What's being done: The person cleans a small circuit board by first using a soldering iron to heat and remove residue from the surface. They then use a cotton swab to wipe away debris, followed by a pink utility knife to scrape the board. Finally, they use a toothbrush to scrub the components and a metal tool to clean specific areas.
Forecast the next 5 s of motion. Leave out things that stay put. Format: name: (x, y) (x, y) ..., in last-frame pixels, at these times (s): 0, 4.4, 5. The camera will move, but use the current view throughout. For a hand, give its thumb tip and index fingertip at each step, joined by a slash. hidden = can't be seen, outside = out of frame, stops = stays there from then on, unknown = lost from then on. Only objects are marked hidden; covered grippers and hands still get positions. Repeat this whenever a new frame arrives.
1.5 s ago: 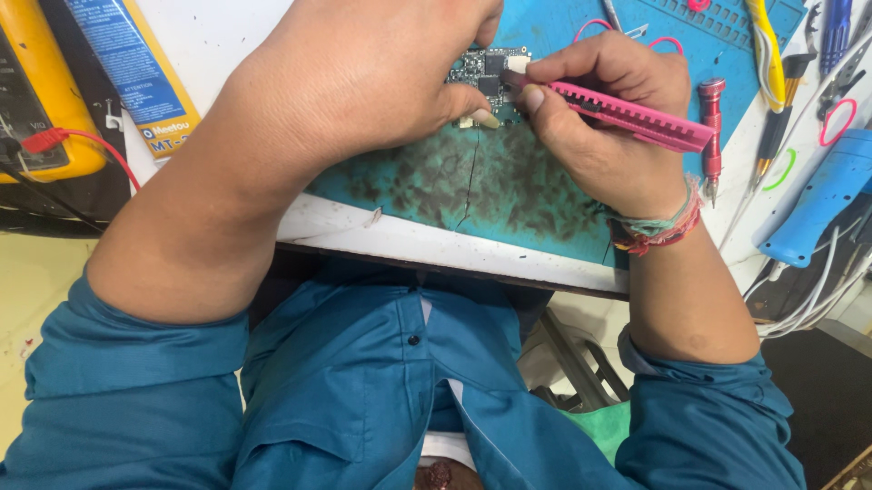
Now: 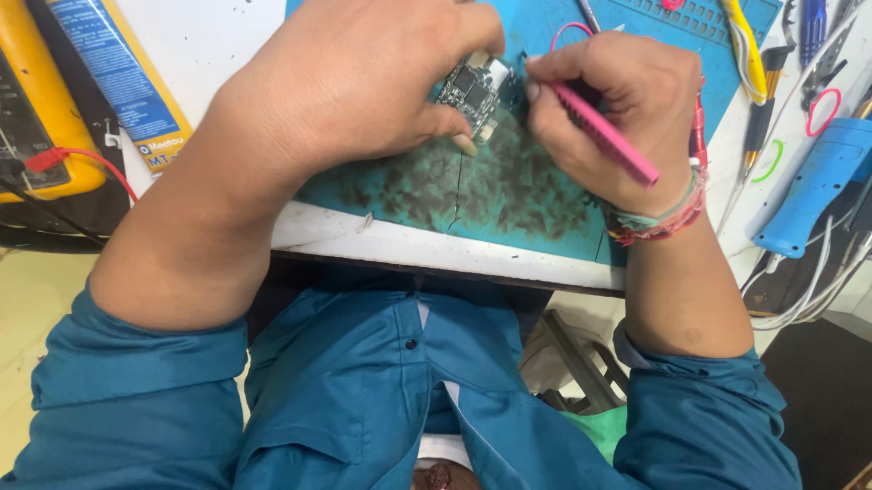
pink utility knife: (597, 125) (639, 95) (630, 112)
left hand: (471, 142)/(480, 49) (442, 98)/(489, 44) (465, 120)/(463, 24)
right hand: (542, 83)/(552, 76) (569, 44)/(583, 41) (571, 62)/(575, 62)

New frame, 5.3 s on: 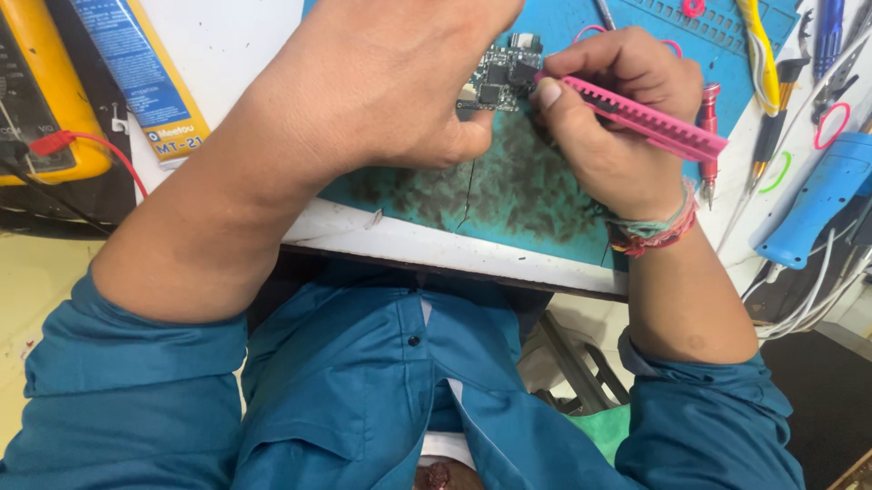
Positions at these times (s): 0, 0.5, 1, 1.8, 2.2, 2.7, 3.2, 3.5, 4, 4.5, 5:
pink utility knife: (627, 112) (612, 108) (605, 113) (604, 117) (609, 123) (602, 118) (592, 121) (599, 121) (599, 118) (592, 127) (571, 128)
right hand: (548, 78)/(560, 72) (541, 77)/(553, 67) (535, 75)/(542, 73) (536, 81)/(542, 74) (530, 83)/(537, 85) (537, 82)/(540, 78) (532, 85)/(536, 78) (533, 77)/(540, 70) (539, 79)/(541, 74) (530, 87)/(537, 80) (522, 90)/(532, 79)

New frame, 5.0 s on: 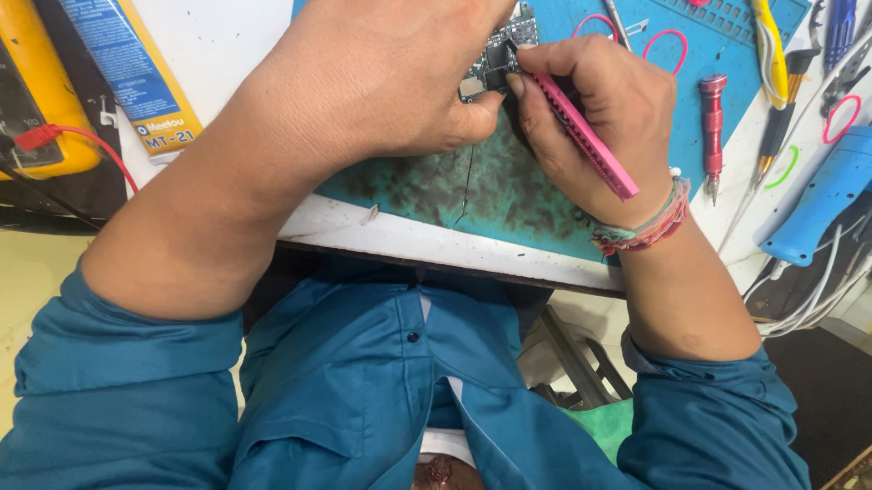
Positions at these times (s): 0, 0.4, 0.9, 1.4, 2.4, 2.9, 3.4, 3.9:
pink utility knife: (575, 122) (604, 120) (595, 130) (579, 122) (587, 124) (589, 129) stops
right hand: (525, 83)/(535, 72) (536, 68)/(549, 63) (536, 82)/(543, 79) stops

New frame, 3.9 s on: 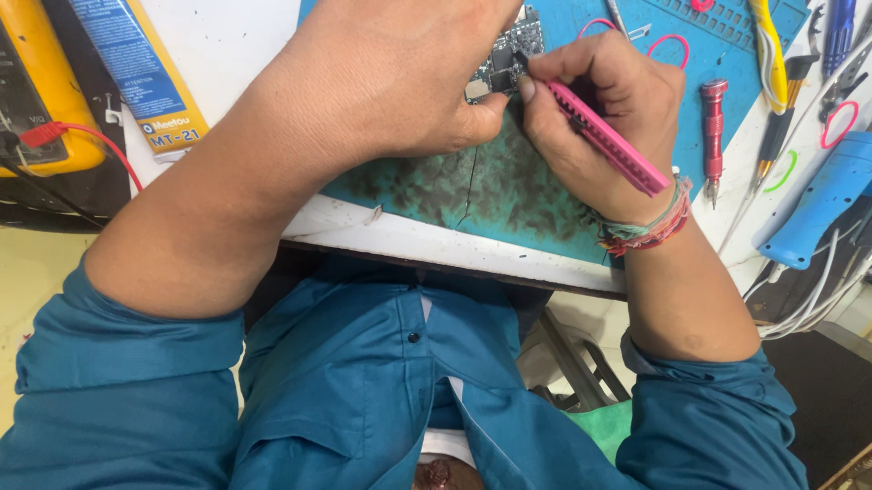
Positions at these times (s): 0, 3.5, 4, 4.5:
small circuit board: (504, 57) (515, 70) (511, 72) (510, 77)
pink utility knife: (597, 128) (640, 98) (647, 95) (630, 104)
left hand: (494, 98)/(487, 18) (477, 93)/(508, 18) (488, 104)/(491, 25) (497, 104)/(494, 34)
right hand: (536, 82)/(548, 81) (579, 48)/(591, 49) (583, 48)/(594, 46) (561, 61)/(571, 57)

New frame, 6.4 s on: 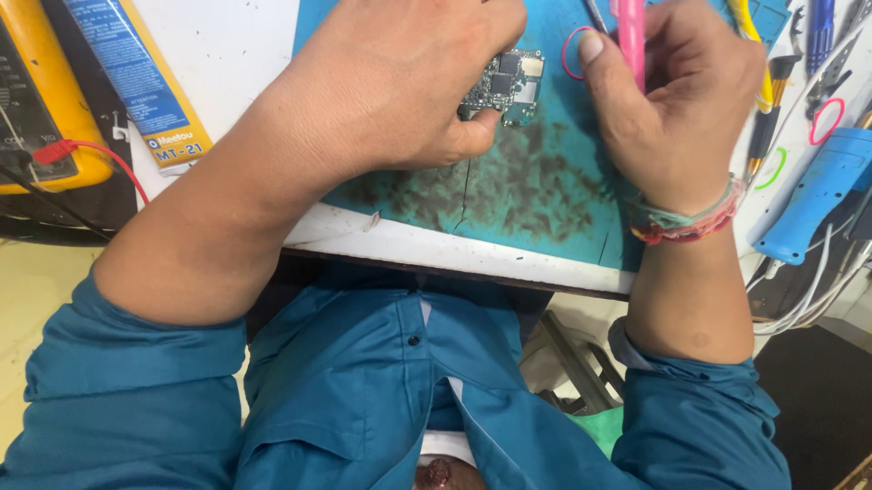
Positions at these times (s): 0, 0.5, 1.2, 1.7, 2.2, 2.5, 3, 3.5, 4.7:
pink utility knife: (631, 30) (675, 6) stops
thin metal scraping tool: (597, 16) (614, 50) (675, 20) (666, 37) (680, 47) (680, 52) (687, 55) (674, 56) (678, 58)
right hand: (624, 47)/(636, 66) (663, 68)/(679, 51) (660, 26)/(664, 38) (618, 45)/(654, 40) (592, 53)/(621, 55) (592, 60)/(622, 50) (598, 61)/(627, 53) (591, 65)/(617, 60) (590, 65)/(617, 61)

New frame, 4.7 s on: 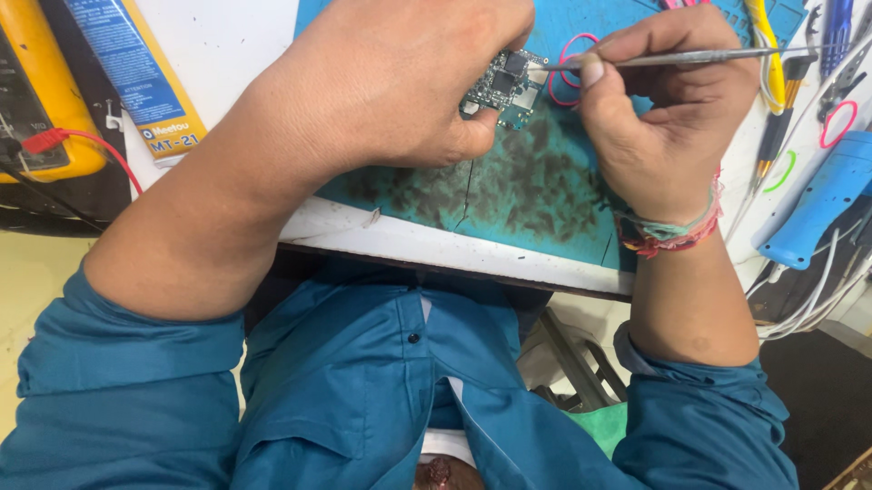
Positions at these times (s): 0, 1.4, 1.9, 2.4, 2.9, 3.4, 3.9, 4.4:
thin metal scraping tool: (684, 57) (662, 25) (605, 43) stops
yellow and white toothbrush: (767, 46) (767, 46) (752, 4) (599, 93) (591, 107) (581, 107) (727, 28) (708, 17)
red precision screwdriver: (718, 155) (718, 155) (718, 155) (672, 163) (634, 170) (649, 168) (665, 166) (665, 166)
right hand: (593, 64)/(620, 61) (632, 54)/(629, 47) (754, 43)/(775, 16) (625, 100)/(622, 84) (607, 109)/(601, 95) (591, 112)/(590, 100) (682, 91)/(702, 66) (676, 62)/(716, 24)

